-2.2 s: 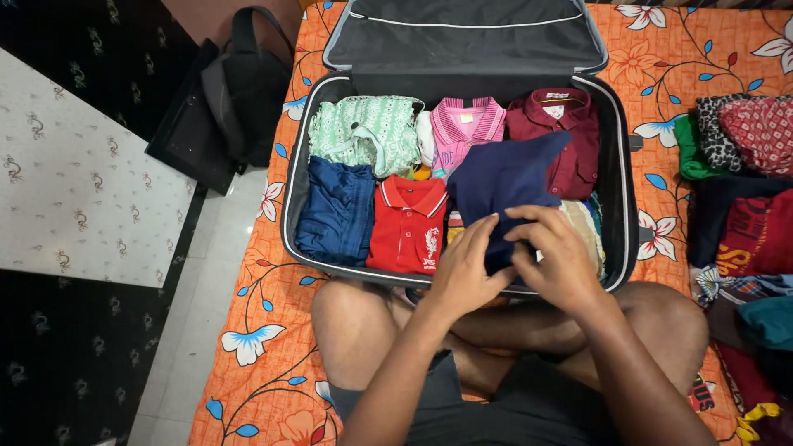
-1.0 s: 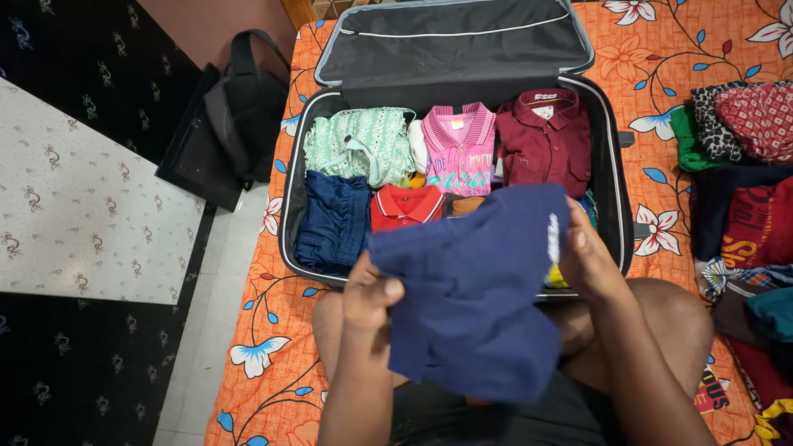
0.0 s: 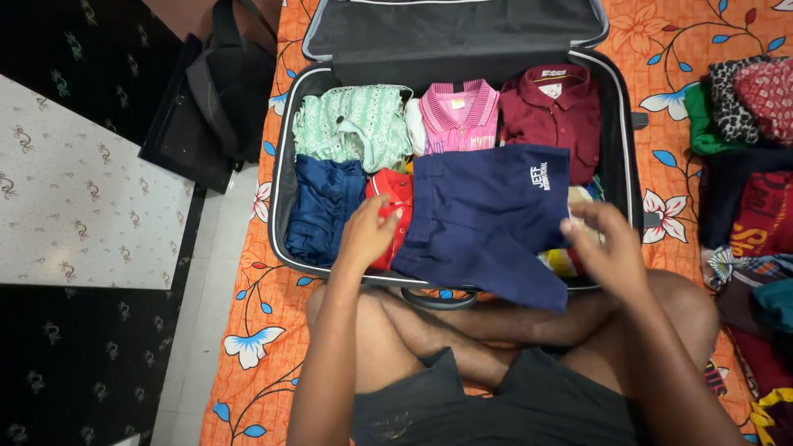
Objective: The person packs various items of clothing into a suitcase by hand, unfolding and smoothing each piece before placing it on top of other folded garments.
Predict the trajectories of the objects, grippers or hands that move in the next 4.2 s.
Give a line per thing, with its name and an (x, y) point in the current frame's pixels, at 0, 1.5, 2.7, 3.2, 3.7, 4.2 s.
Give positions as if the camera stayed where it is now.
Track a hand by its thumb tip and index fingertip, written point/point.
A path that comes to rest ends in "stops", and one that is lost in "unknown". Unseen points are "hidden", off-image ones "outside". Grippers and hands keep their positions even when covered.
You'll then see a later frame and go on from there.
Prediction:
navy blue shorts with white logo: (483, 221) (498, 206) (487, 196) (488, 198) (489, 202) (493, 206)
left hand: (398, 214)/(388, 198) (415, 216)/(415, 205) (415, 194)/(406, 179) (421, 193)/(407, 178) (423, 190)/(410, 169) (428, 203)/(404, 180)
right hand: (564, 229)/(571, 207) (581, 242)/(587, 219) (541, 178)/(560, 165) (539, 185)/(571, 160) (547, 175)/(560, 156) (542, 190)/(571, 162)

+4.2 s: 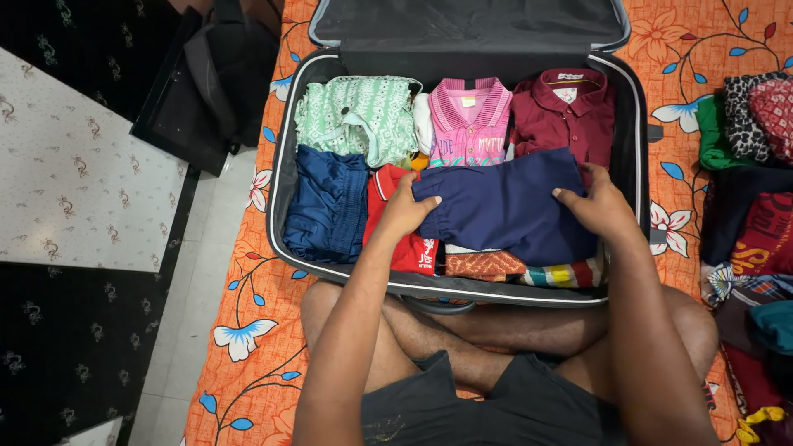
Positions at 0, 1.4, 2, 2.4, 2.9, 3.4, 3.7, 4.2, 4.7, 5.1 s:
navy blue shorts with white logo: (506, 207) (460, 212) (481, 201) (489, 187) (516, 170) (471, 192) (514, 173) (563, 139) (565, 133) (558, 131)
left hand: (438, 200)/(414, 174) (443, 202)/(418, 175) (445, 202)/(441, 157) (461, 228)/(467, 169) (448, 189)/(442, 182) (452, 194)/(447, 173) (448, 191)/(439, 167) stops
right hand: (558, 194)/(590, 165) (456, 229)/(463, 185) (465, 237)/(483, 166) (477, 213)/(503, 161) (551, 176)/(551, 147) (508, 192)/(502, 179) (541, 173)/(546, 154) (586, 140)/(627, 119) (583, 144)/(601, 121) (524, 132)/(544, 95)

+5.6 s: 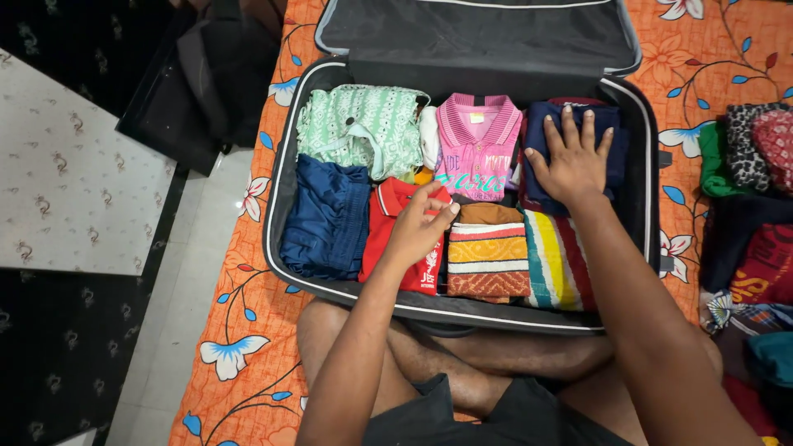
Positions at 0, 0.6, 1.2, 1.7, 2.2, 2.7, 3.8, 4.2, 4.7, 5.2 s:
navy blue shorts with white logo: (570, 154) (581, 145) (603, 152) stops
red T-shirt with yellow print: (762, 264) (762, 264) (762, 264) outside outside outside outside (583, 278) (540, 268) (627, 316)
left hand: (456, 209)/(439, 182) (454, 221)/(440, 193) (457, 223)/(443, 198) (459, 224)/(445, 200) (461, 224)/(446, 201) (467, 216)/(458, 195) (547, 255)/(547, 242) (498, 256)/(486, 226) (440, 271)/(431, 238) (375, 237)/(378, 217)
right hand: (529, 152)/(549, 118) (529, 176)/(553, 139) (756, 231)/(759, 227) outside outside outside outside (569, 285)/(588, 247) (611, 264)/(613, 257) outside

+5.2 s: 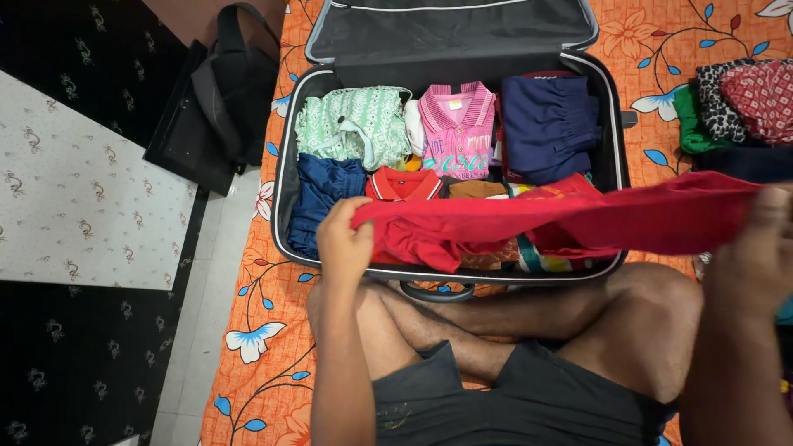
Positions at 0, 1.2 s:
red T-shirt with yellow print: (545, 221) (461, 170)
left hand: (369, 220)/(370, 202) (382, 237)/(350, 225)
right hand: (761, 189)/(743, 186) (550, 243)/(568, 234)

